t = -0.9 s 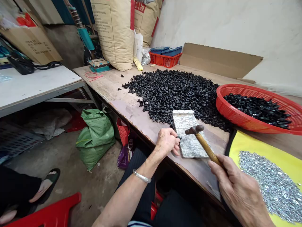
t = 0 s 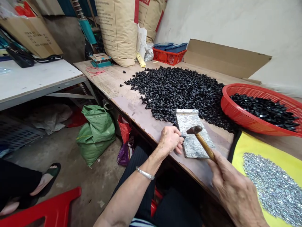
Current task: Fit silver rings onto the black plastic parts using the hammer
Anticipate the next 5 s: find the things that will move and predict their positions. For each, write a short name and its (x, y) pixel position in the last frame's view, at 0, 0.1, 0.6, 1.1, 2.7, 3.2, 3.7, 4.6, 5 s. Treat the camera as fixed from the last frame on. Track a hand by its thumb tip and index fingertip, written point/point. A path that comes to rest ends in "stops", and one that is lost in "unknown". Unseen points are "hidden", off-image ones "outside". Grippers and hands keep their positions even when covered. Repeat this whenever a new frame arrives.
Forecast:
wooden-handled hammer: (208, 150) (214, 151) (227, 152) (208, 153) (206, 152) (211, 159) stops
small black plastic part: (183, 137) (183, 137) (183, 137) (183, 137) (166, 146) (154, 154) (157, 157) (153, 158) (155, 163)
left hand: (183, 140)/(182, 137) (183, 140)/(182, 137) (183, 140)/(182, 137) (183, 140)/(181, 137) (168, 148)/(164, 149) (154, 156)/(151, 156) (154, 158)/(154, 166) (153, 159)/(151, 160) (156, 165)/(154, 165)
right hand: (210, 163)/(211, 149) (213, 164)/(214, 149) (220, 161)/(220, 146) (215, 165)/(213, 148) (210, 156)/(207, 158) (158, 157)/(156, 151) (157, 158)/(158, 155) (155, 152)/(158, 165) (158, 163)/(160, 172)

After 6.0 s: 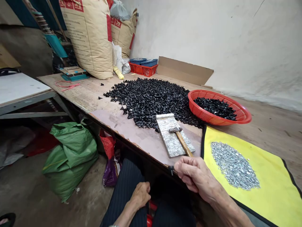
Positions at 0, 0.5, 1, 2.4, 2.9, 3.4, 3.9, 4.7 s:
small black plastic part: (171, 169) (215, 119) hidden hidden hidden hidden hidden hidden
small black plastic part: hidden hidden hidden (163, 173) (145, 153) (153, 164) (151, 169) (151, 176)
tiny silver ring: hidden hidden hidden hidden hidden (182, 178) (154, 168) hidden
left hand: (147, 196)/(148, 192) (146, 196)/(148, 192) (147, 197)/(149, 194) (163, 169)/(163, 173) (146, 153)/(145, 151) (154, 165)/(151, 162) (154, 171)/(151, 167) (154, 177)/(152, 176)
right hand: (175, 165)/(180, 172) (215, 113)/(216, 119) (166, 144)/(168, 148) unknown

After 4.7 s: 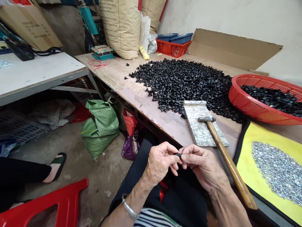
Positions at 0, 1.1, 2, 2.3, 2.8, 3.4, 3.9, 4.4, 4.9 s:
wooden-handled hammer: (222, 149) (222, 149) (224, 145) (223, 146) (233, 153) (227, 152) (223, 152) (248, 150) (239, 152)
small black plastic part: (178, 155) (186, 156) (206, 141) (198, 131) (196, 130) stops
left hand: (182, 157)/(178, 155) (189, 157)/(185, 156) (209, 143)/(201, 142) (200, 131)/(195, 131) (197, 132)/(194, 130) stops
right hand: (181, 156)/(184, 156) (190, 156)/(194, 160) (229, 147)/(230, 147) (216, 146)/(221, 148) (229, 153)/(230, 163) (234, 162)/(230, 157) (228, 162)/(226, 158) (242, 161)/(241, 152) (240, 163)/(239, 153)

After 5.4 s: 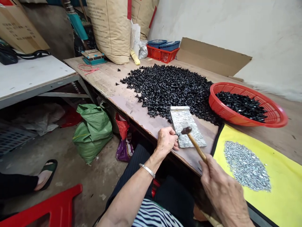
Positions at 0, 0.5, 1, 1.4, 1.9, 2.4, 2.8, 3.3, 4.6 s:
wooden-handled hammer: (201, 154) (209, 155) (197, 154) (197, 145) (199, 148) stops
small black plastic part: (177, 135) (177, 135) (177, 135) (168, 143) (165, 150) (168, 152) (169, 157) hidden hidden
tiny silver ring: hidden hidden hidden (170, 143) (166, 149) (169, 151) hidden hidden hidden
left hand: (177, 137)/(175, 136) (178, 137)/(176, 136) (178, 137)/(176, 136) (169, 145)/(166, 145) (164, 150)/(161, 150) (166, 153)/(166, 160) (168, 159)/(166, 161) (165, 156)/(163, 155) (169, 131)/(168, 125)
right hand: (203, 164)/(203, 157) (205, 162)/(209, 153) (195, 160)/(195, 155) (197, 147)/(197, 145) (168, 153)/(165, 149) (169, 155)/(168, 152) (172, 158)/(173, 163) (247, 115)/(243, 118) (175, 134)/(179, 134)

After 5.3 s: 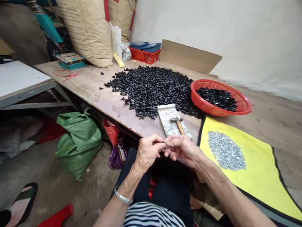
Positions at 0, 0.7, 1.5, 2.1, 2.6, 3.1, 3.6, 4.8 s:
wooden-handled hammer: (184, 136) (184, 136) (184, 136) (184, 136) (184, 136) (184, 136) (184, 136) (187, 143)
small black plastic part: (165, 148) (165, 151) (162, 152) (158, 155) (158, 157) (163, 159) (166, 158) (168, 134)
tiny silver ring: hidden hidden (217, 156) (160, 153) hidden hidden hidden hidden
left hand: (166, 144)/(165, 145) (166, 152)/(163, 148) (165, 154)/(160, 153) (162, 156)/(158, 156) (161, 159)/(159, 159) (165, 160)/(163, 159) (170, 161)/(168, 159) (169, 134)/(165, 133)
right hand: (166, 146)/(166, 144) (217, 143)/(216, 143) (218, 155)/(218, 154) (162, 155)/(162, 154) (161, 157)/(163, 157) (164, 159)/(166, 160) (168, 158)/(170, 158) (181, 145)/(186, 144)

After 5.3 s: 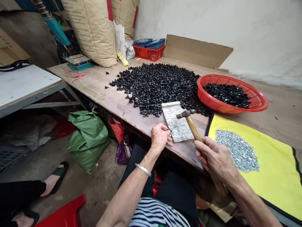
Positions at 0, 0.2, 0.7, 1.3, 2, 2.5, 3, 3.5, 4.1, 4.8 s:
wooden-handled hammer: (199, 139) (194, 144) (199, 142) (192, 143) (190, 144) (199, 143) (188, 144) (189, 143) stops
small black plastic part: (170, 131) (170, 131) (170, 131) (170, 132) (170, 132) (170, 131) (170, 130) (164, 143) (163, 148) hidden
left hand: (171, 131)/(168, 130) (172, 132)/(168, 131) (172, 132)/(168, 131) (170, 133)/(168, 132) (171, 134)/(168, 132) (170, 133)/(168, 132) (170, 133)/(168, 131) (164, 143)/(160, 143) (162, 148)/(159, 149) (169, 157)/(167, 152)
right hand: (192, 141)/(197, 148) (194, 148)/(196, 153) (195, 148)/(194, 145) (194, 150)/(194, 147) (192, 150)/(192, 146) (193, 150)/(194, 142) (188, 152)/(189, 146) unknown

